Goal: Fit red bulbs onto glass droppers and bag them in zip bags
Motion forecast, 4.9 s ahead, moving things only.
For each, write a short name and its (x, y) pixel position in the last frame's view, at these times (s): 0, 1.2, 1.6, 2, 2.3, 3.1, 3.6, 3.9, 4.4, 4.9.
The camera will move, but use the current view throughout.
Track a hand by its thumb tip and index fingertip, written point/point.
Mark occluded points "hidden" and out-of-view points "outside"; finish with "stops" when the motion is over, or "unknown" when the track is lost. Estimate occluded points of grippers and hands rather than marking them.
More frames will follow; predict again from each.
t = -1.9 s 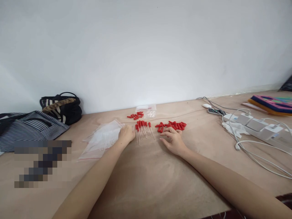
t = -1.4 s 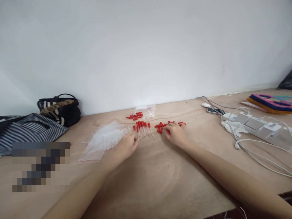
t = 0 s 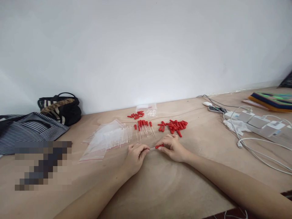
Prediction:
clear glass dropper tube: (150, 149) (150, 152) (150, 150) (150, 151) (150, 151) (150, 154) (130, 132) hidden hidden hidden
red rubber bulb: (159, 146) (159, 150) (160, 147) (160, 149) (160, 149) (159, 150) (133, 124) (136, 125) stops
left hand: (148, 149)/(149, 152) (149, 152)/(152, 155) (150, 151)/(152, 154) (149, 152)/(151, 155) (149, 151)/(151, 154) (149, 154)/(148, 159) (132, 133)/(131, 138) (137, 131)/(136, 136) (136, 130)/(134, 135) (134, 132)/(132, 132)
right hand: (158, 148)/(155, 149) (153, 153)/(154, 153) (154, 152)/(154, 150) (156, 152)/(156, 152) (156, 152)/(155, 151) (157, 153)/(155, 153) (163, 139)/(162, 134) (164, 139)/(162, 136) stops

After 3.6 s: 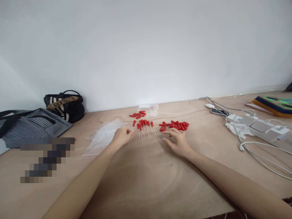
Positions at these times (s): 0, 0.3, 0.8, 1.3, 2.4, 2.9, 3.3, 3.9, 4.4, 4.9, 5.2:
red rubber bulb: hidden hidden hidden hidden hidden (164, 140) (163, 146) (159, 147) (158, 150) stops
left hand: (133, 132)/(132, 137) (138, 130)/(137, 135) (137, 130)/(136, 134) (135, 131)/(133, 131) (146, 149)/(147, 150) (146, 150)/(147, 151) (145, 149)/(148, 149) (148, 151)/(151, 150) (149, 151)/(153, 151) stops
right hand: (164, 139)/(163, 134) (165, 139)/(163, 136) (165, 140)/(162, 138) (165, 138)/(163, 138) (166, 129)/(163, 130) (166, 142)/(164, 140) (166, 149)/(165, 147) (157, 148)/(157, 150) (156, 152)/(158, 153) (154, 154)/(157, 155) (152, 154)/(154, 153)

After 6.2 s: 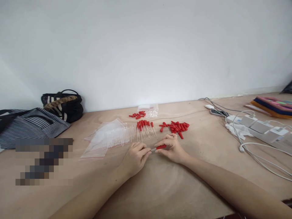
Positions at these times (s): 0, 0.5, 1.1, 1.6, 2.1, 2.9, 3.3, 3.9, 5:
clear glass dropper tube: (151, 150) (143, 136) hidden hidden hidden hidden hidden hidden hidden
red rubber bulb: (161, 147) (147, 128) (142, 123) hidden hidden hidden hidden hidden hidden
red rubber bulb: hidden hidden hidden hidden hidden (169, 147) (167, 146) (163, 149) (162, 150)
left hand: (150, 151)/(152, 153) (143, 139)/(144, 143) (147, 129)/(143, 128) (134, 130)/(132, 129) unknown
right hand: (155, 152)/(155, 148) (164, 138)/(163, 133) (164, 140)/(162, 137) (168, 130)/(163, 130) (162, 127)/(160, 129) (166, 148)/(165, 147) (164, 148)/(164, 149) (160, 152)/(159, 153) (157, 155)/(156, 152)

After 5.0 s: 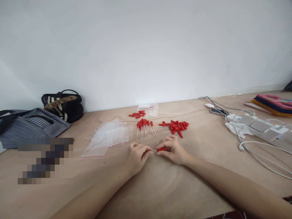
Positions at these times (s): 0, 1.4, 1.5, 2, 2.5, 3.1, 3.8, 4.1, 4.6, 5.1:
clear glass dropper tube: (152, 151) (157, 130) (156, 130) (158, 133) stops
red rubber bulb: (161, 149) (157, 120) (156, 121) (156, 124) stops
left hand: (152, 151)/(151, 154) (135, 142)/(136, 143) (134, 142)/(134, 142) (131, 129)/(130, 130) (135, 126)/(133, 129) (146, 150)/(147, 152) (148, 150)/(150, 152) (148, 152)/(151, 153) stops
right hand: (156, 155)/(156, 151) (155, 122)/(156, 119) (154, 123)/(156, 120) (162, 124)/(162, 125) (165, 125)/(162, 124) (163, 149)/(160, 148) (160, 152)/(159, 153) (159, 153)/(159, 154) (157, 154)/(158, 153) (156, 155)/(155, 150)

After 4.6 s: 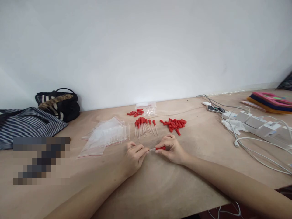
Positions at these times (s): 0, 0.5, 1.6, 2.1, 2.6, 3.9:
clear glass dropper tube: (150, 150) (150, 150) (151, 150) (151, 147) (159, 133) (155, 131)
red rubber bulb: (161, 148) (161, 148) (161, 147) (159, 141) (160, 119) (156, 122)
left hand: (146, 151)/(150, 152) (147, 151)/(151, 152) (149, 151)/(152, 154) (148, 150)/(152, 152) (127, 132)/(128, 132) (132, 129)/(130, 132)
right hand: (155, 152)/(155, 151) (154, 153)/(153, 148) (154, 150)/(156, 150) (158, 141)/(156, 137) (158, 121)/(158, 120) (166, 124)/(166, 125)

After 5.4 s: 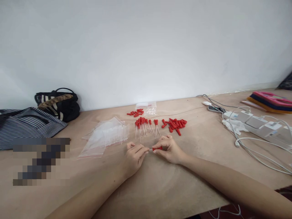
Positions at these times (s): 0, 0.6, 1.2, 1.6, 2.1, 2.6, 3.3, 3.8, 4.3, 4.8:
clear glass dropper tube: (149, 150) (148, 151) (139, 140) hidden hidden hidden hidden hidden hidden hidden
red rubber bulb: (157, 148) (157, 148) (146, 134) (134, 123) stops
clear glass dropper tube: hidden hidden hidden hidden hidden hidden (150, 148) (144, 146) (147, 146) (149, 142)
red rubber bulb: hidden hidden hidden hidden hidden hidden hidden (164, 136) (159, 144) (159, 142)
left hand: (146, 151)/(150, 152) (148, 151)/(151, 152) (139, 141)/(141, 142) (132, 128)/(133, 129) (129, 128)/(130, 130) (130, 129)/(128, 129) (143, 148)/(145, 150) (143, 145)/(146, 143) (144, 145)/(148, 146) (147, 146)/(147, 146)
right hand: (153, 152)/(152, 152) (151, 152)/(150, 151) (160, 128)/(161, 130) (155, 124)/(160, 125) (153, 125)/(157, 127) (170, 132)/(173, 134) (164, 125)/(164, 125) (163, 138)/(165, 137) (157, 146)/(154, 146) (157, 144)/(155, 145)

